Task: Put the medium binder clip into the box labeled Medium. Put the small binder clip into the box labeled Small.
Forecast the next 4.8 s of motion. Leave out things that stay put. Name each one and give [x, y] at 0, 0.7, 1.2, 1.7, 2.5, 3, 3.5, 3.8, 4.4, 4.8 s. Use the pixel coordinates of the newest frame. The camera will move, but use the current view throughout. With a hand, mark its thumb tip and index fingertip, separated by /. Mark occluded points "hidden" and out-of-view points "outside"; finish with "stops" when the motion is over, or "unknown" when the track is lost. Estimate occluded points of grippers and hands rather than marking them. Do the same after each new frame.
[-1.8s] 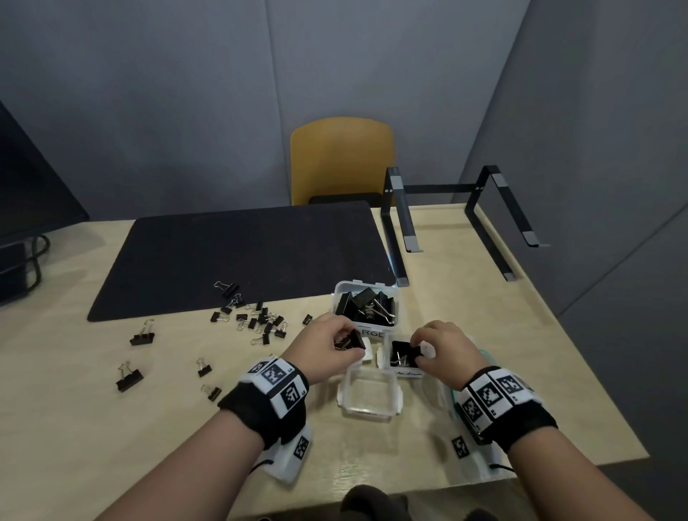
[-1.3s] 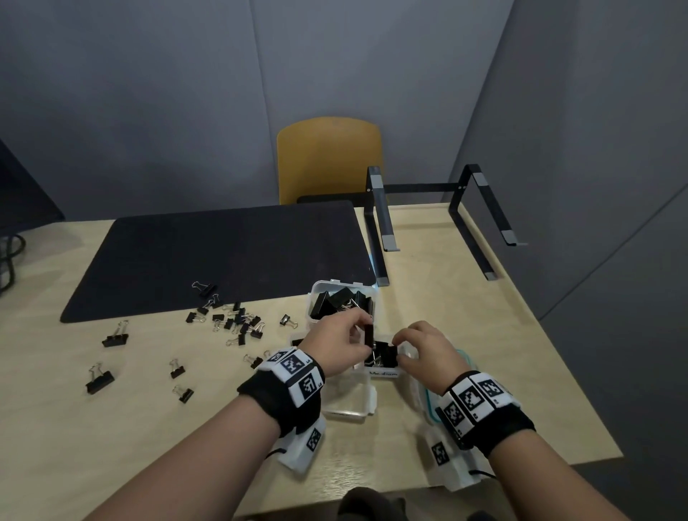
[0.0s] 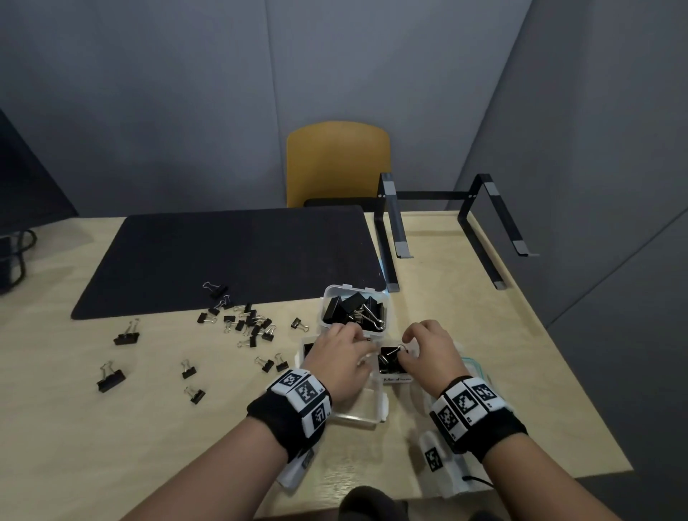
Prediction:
medium black binder clip: [127, 336] [127, 336] [152, 326] [175, 316] [236, 318] [313, 329] [362, 352] [385, 352] hidden hidden
medium black binder clip: [217, 291] [217, 291] [217, 291] [215, 295] [282, 310] [390, 333] [407, 353] hidden hidden hidden
left hand: [373, 357]/[380, 339] [199, 339]/[205, 323] [143, 333]/[141, 319] [174, 327]/[177, 312] [247, 325]/[251, 306] [330, 329]/[325, 325] [370, 359]/[370, 345] [393, 356]/[390, 345] stops
right hand: [401, 351]/[403, 341] [263, 334]/[265, 323] [228, 308]/[227, 296] [221, 297]/[219, 288] [281, 312]/[281, 301] [388, 341]/[382, 330] [412, 356]/[407, 346] [412, 361]/[408, 349] [412, 359]/[404, 344] [413, 360]/[405, 342]

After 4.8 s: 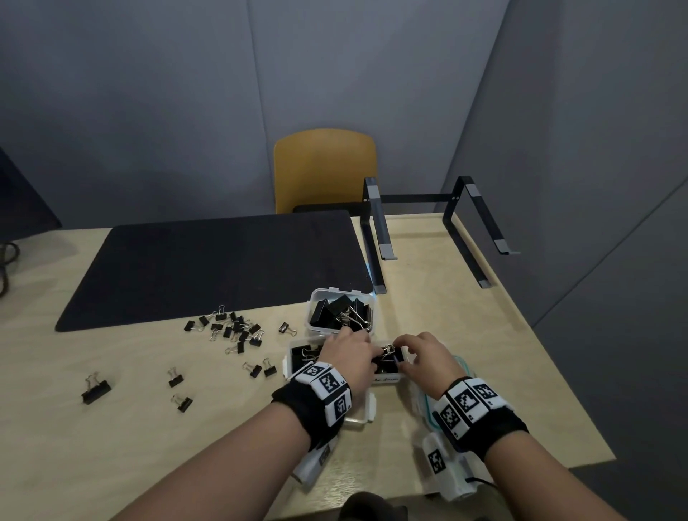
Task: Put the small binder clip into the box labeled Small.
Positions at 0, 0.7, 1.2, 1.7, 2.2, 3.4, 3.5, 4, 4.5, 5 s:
medium black binder clip: [96, 391] [96, 391] [116, 377] [136, 363] [196, 352] hidden hidden hidden hidden hidden
small black binder clip: [255, 371] [255, 371] [255, 371] [255, 371] [255, 371] [255, 371] [255, 371] [266, 377] [291, 374] [316, 411]
small black binder clip: [270, 370] [270, 370] [267, 372] [268, 368] [270, 363] [339, 399] [345, 402] [325, 408] stops
left hand: [376, 358]/[382, 347] [230, 372]/[238, 358] [101, 401]/[109, 373] [142, 362]/[149, 352] [206, 352]/[213, 338] [288, 355]/[293, 336] [272, 366]/[275, 337] [269, 372]/[273, 367] [295, 373]/[305, 363] [247, 375]/[258, 356]
right hand: [400, 359]/[392, 342] [310, 376]/[306, 364] [248, 373]/[244, 364] [249, 366]/[250, 361] [262, 363]/[262, 356] [340, 405]/[335, 397] [340, 404]/[336, 393] [319, 418]/[331, 366] [307, 422]/[327, 364] [307, 423]/[326, 364]

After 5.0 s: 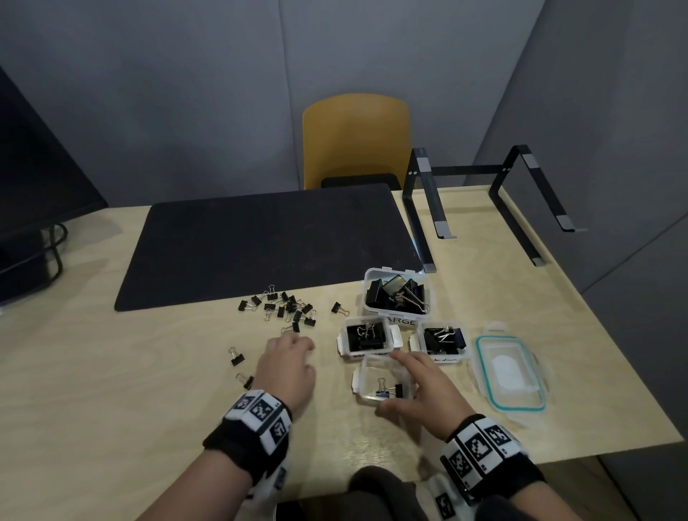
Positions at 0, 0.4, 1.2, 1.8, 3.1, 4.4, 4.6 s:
small black binder clip: [237, 359] [237, 359] [237, 359] hidden [302, 335] hidden hidden
small black binder clip: [247, 381] [287, 379] [382, 372] hidden hidden hidden hidden
small black binder clip: [310, 321] [310, 321] [310, 321] [310, 321] [352, 333] hidden hidden
left hand: [310, 355]/[318, 337] [255, 379]/[261, 370] [390, 367]/[394, 358] [247, 353]/[245, 332] [304, 337]/[314, 324] [300, 333]/[286, 324] [293, 332]/[285, 324]
right hand: [376, 404]/[388, 345] [377, 404]/[387, 345] [380, 403]/[391, 343] [320, 329]/[315, 317] [357, 339]/[356, 334] [329, 307]/[326, 296] [330, 310]/[332, 297]

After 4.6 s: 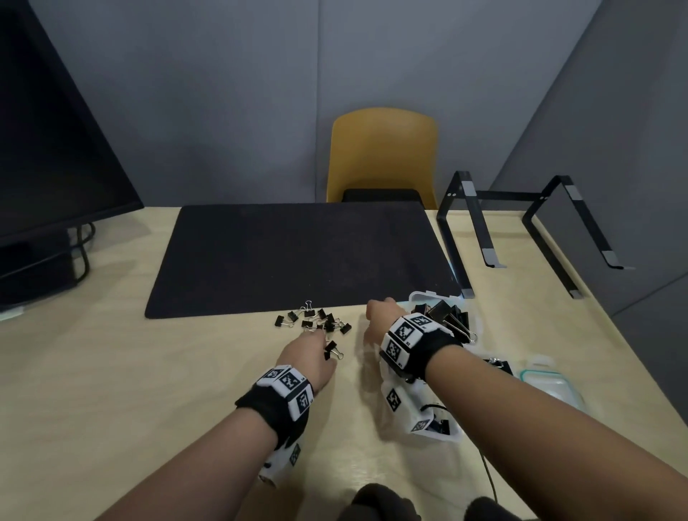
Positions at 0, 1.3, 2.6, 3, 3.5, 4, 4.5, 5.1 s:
small black binder clip: [330, 347] [367, 362] hidden hidden hidden hidden hidden hidden
small black binder clip: hidden hidden [330, 358] [316, 353] [342, 350] [412, 400] hidden hidden
small black binder clip: [345, 329] [345, 329] [345, 329] [361, 331] [383, 335] [442, 408] hidden hidden
left hand: [332, 353]/[323, 344] [371, 362]/[378, 349] [326, 357]/[330, 349] [316, 353]/[318, 340] [342, 351]/[346, 337] [420, 402]/[423, 387] [363, 365]/[367, 358] [312, 336]/[316, 317]
right hand: [372, 333]/[372, 318] [425, 395]/[418, 382] [355, 330]/[356, 318] [347, 324]/[347, 316] [389, 338]/[385, 333] [449, 410]/[447, 399] [425, 379]/[421, 376] [339, 332]/[339, 319]

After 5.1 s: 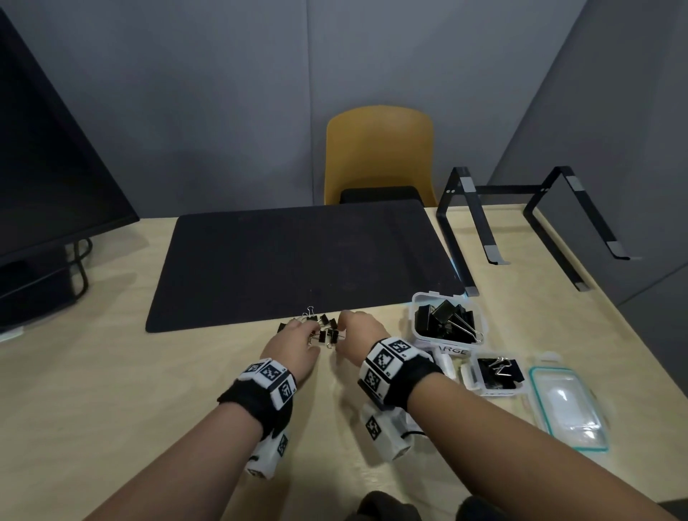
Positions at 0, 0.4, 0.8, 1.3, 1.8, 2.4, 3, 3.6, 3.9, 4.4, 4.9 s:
small black binder clip: [321, 336] [322, 341] [326, 343] [381, 373] [437, 408] hidden hidden hidden hidden hidden hidden
small black binder clip: [334, 336] [335, 335] [343, 339] [443, 403] hidden hidden hidden hidden hidden hidden hidden
small black binder clip: hidden hidden hidden [338, 339] [338, 339] [338, 339] [338, 337] [391, 351] [451, 397] hidden hidden
small black binder clip: hidden hidden hidden [335, 331] [335, 331] [335, 331] [322, 333] [331, 349] [367, 362] [436, 403] hidden
left hand: [315, 343]/[319, 323] [320, 342]/[323, 325] [329, 344]/[328, 329] [385, 376]/[386, 366] [443, 405]/[441, 381] [323, 337]/[335, 318] [322, 336]/[329, 330] [332, 355]/[336, 353] [370, 366]/[372, 360] [440, 403]/[442, 378] [322, 352]/[317, 334]
right hand: [343, 338]/[342, 324] [339, 336]/[341, 327] [353, 336]/[352, 335] [446, 402]/[449, 403] [467, 408]/[466, 406] [360, 337]/[358, 331] [340, 335]/[346, 328] [389, 353]/[397, 352] [448, 398]/[457, 399] [471, 399]/[468, 399] [365, 353]/[361, 339]

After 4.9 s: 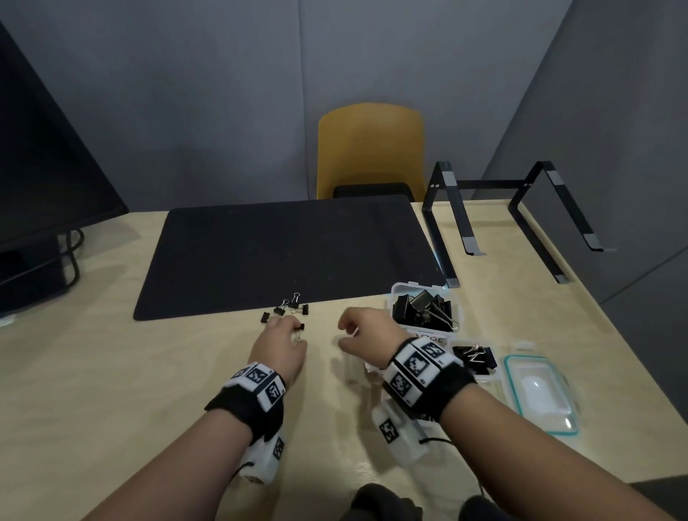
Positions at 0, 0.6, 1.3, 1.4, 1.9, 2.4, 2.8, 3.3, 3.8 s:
small black binder clip: [300, 327] [288, 326] [336, 341] [353, 350] [390, 368] hidden hidden hidden hidden
small black binder clip: [305, 309] [302, 311] [377, 345] [404, 367] hidden hidden hidden hidden hidden
small black binder clip: [265, 317] [265, 317] [265, 317] [265, 317] [265, 317] [266, 318] [267, 319] [278, 316] [288, 312]
small black binder clip: [295, 303] [295, 303] [295, 303] [295, 303] [295, 303] [295, 303] [294, 303] [292, 303] [313, 317]
left hand: [303, 339]/[299, 322] [293, 329]/[291, 320] [338, 342]/[344, 339] [353, 351]/[361, 348] [395, 373]/[396, 358] [283, 324]/[267, 312] [271, 318]/[264, 314] [281, 312]/[275, 297] [285, 319]/[287, 311]
right hand: [341, 338]/[339, 326] [306, 317]/[306, 311] [383, 350]/[379, 346] [408, 370]/[404, 364] [426, 388]/[426, 380] [326, 334]/[321, 321] [299, 317]/[293, 299] [298, 307]/[300, 307] [310, 323]/[310, 313]

